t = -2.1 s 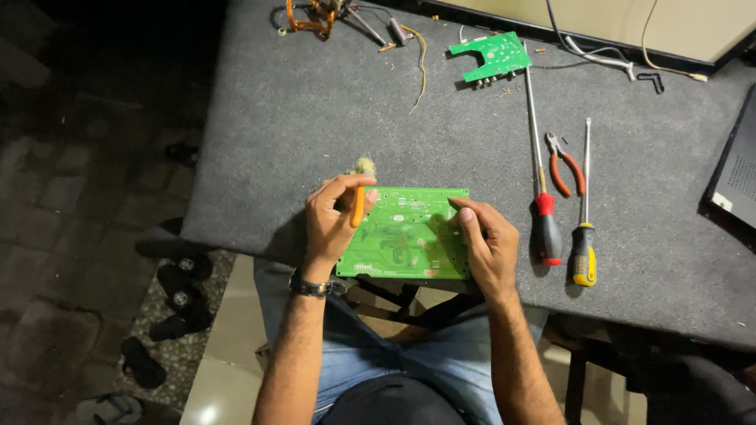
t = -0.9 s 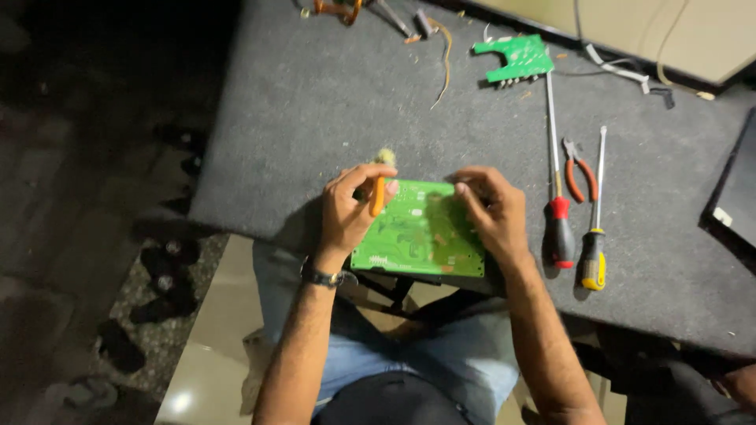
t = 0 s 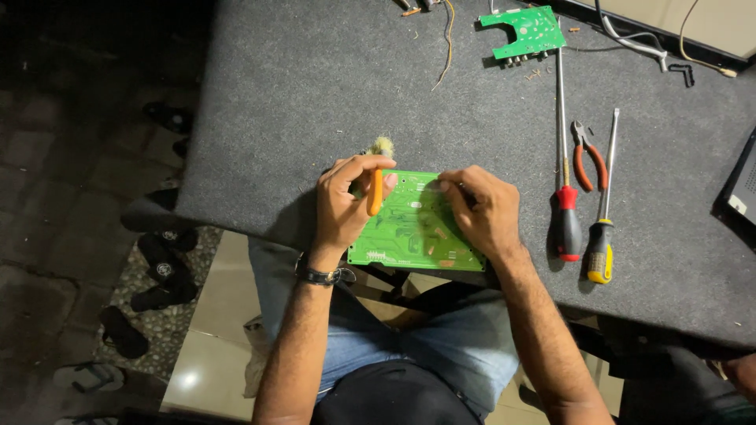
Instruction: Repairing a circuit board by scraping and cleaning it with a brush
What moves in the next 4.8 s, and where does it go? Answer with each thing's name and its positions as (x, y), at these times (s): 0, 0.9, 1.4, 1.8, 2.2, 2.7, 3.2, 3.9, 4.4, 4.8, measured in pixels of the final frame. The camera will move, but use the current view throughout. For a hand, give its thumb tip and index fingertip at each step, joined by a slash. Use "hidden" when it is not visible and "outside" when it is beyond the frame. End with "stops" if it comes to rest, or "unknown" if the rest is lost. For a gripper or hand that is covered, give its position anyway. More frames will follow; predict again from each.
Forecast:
large light-green circuit board: (417, 221) (420, 220) (420, 223) (420, 223) (420, 222) (422, 222) (423, 222) (421, 225) (439, 200) (439, 198)
small metal scraper blade: (443, 182) (472, 184) (447, 190) (461, 178) (460, 177) (467, 176) (461, 180) (441, 302) (498, 175) (456, 148)
right hand: (442, 186)/(438, 182) (454, 182)/(453, 167) (454, 186)/(449, 185) (454, 177)/(456, 188) (452, 178)/(456, 188) (453, 178)/(458, 187) (452, 180)/(456, 188) (447, 293)/(439, 304) (506, 165)/(499, 175) (457, 141)/(461, 144)

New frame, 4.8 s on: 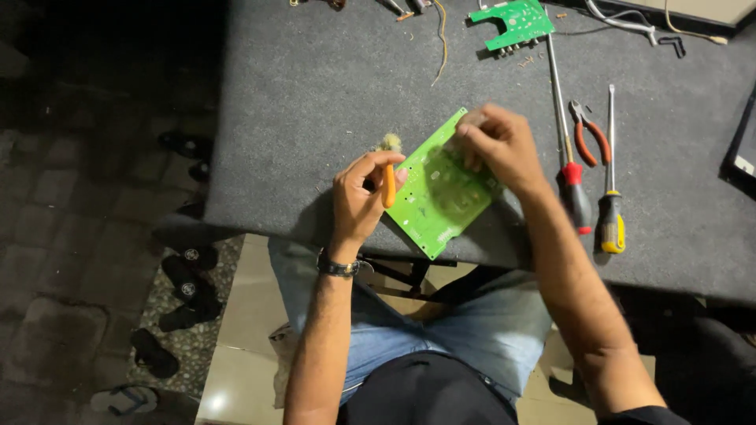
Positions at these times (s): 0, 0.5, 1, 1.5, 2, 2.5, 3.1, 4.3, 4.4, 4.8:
right hand: (458, 129)/(462, 132) (447, 139)/(444, 136) (448, 138)/(443, 135) (449, 140)/(444, 138) stops

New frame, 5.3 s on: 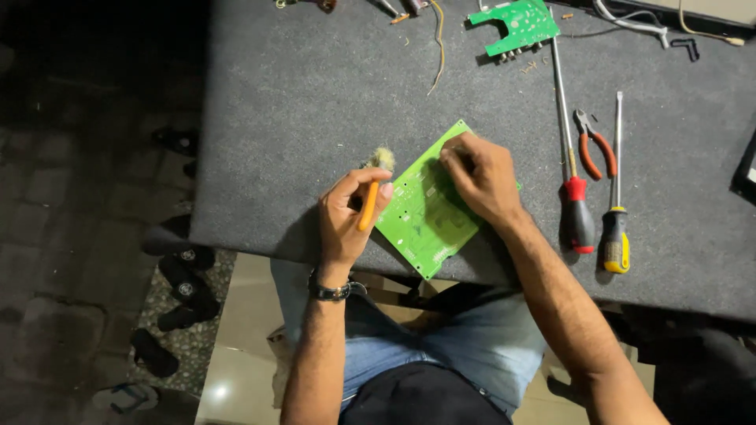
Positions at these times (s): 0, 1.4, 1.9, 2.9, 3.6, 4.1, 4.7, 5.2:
orange-handled paintbrush: (373, 190) (365, 179) (355, 178) (363, 184) stops
left hand: (394, 183)/(390, 173) (383, 181)/(383, 171) (375, 178)/(374, 168) (382, 182)/(381, 171) stops

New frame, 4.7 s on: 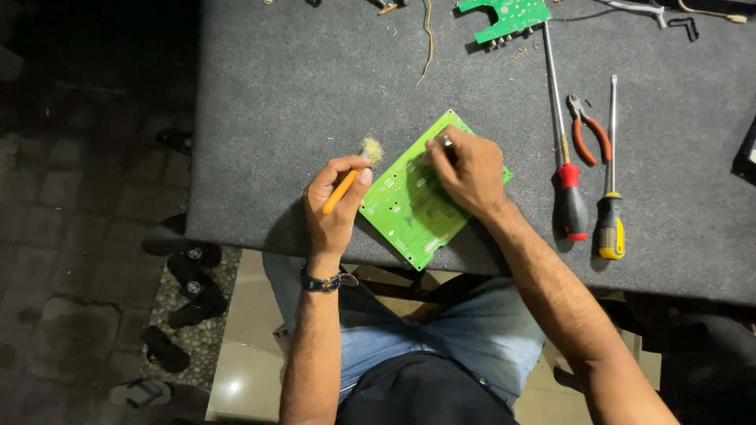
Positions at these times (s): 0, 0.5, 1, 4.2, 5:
orange-handled paintbrush: (352, 177) (352, 178) (348, 177) (329, 190) (329, 190)

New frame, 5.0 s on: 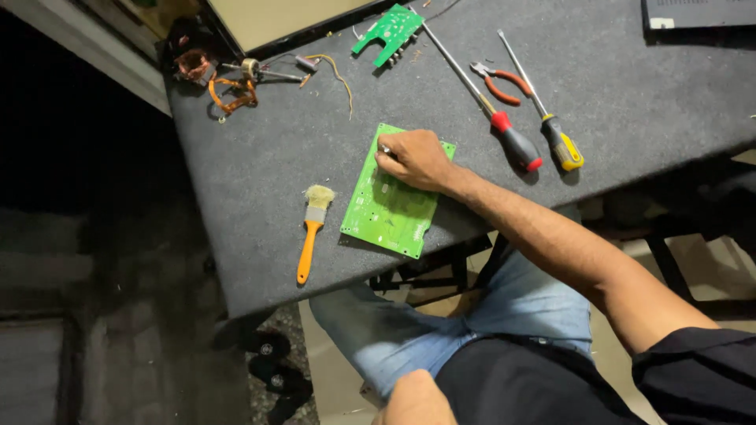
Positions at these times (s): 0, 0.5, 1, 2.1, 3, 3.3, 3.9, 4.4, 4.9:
orange-handled paintbrush: (312, 230) (312, 230) (315, 231) (309, 186) (317, 180) stops
small metal scraper blade: (387, 151) (392, 149) (416, 138) (419, 128) (409, 133) (402, 128) (400, 138) stops
right hand: (379, 156)/(391, 154) (377, 155)/(391, 154) (398, 143)/(405, 148) (400, 131)/(403, 136) (395, 138)/(402, 143) (389, 134)/(401, 139) (384, 143)/(399, 144) stops

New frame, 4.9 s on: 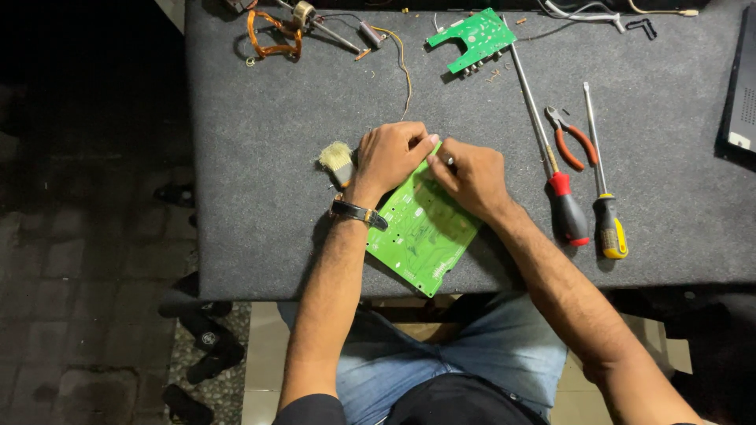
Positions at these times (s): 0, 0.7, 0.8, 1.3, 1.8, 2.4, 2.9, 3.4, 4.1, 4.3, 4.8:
small clear plastic wrapper: hidden hidden hidden hidden hidden hidden (410, 151) (429, 168) (404, 168) (406, 160) (401, 153)
left hand: (435, 139)/(423, 150) (435, 137)/(423, 149) (435, 137)/(424, 148) (435, 137)/(425, 148) (422, 123)/(414, 139) (439, 182)/(431, 177) (424, 166)/(410, 179) (439, 189)/(428, 185) (416, 186)/(405, 184) (416, 181)/(404, 177) (418, 166)/(399, 181)
right hand: (431, 160)/(445, 166) (430, 161)/(444, 166) (431, 161)/(444, 166) (430, 163)/(444, 168) (444, 149)/(453, 166) (449, 148)/(450, 175) (462, 142)/(446, 159) (434, 178)/(432, 170) (440, 169)/(435, 166) stops

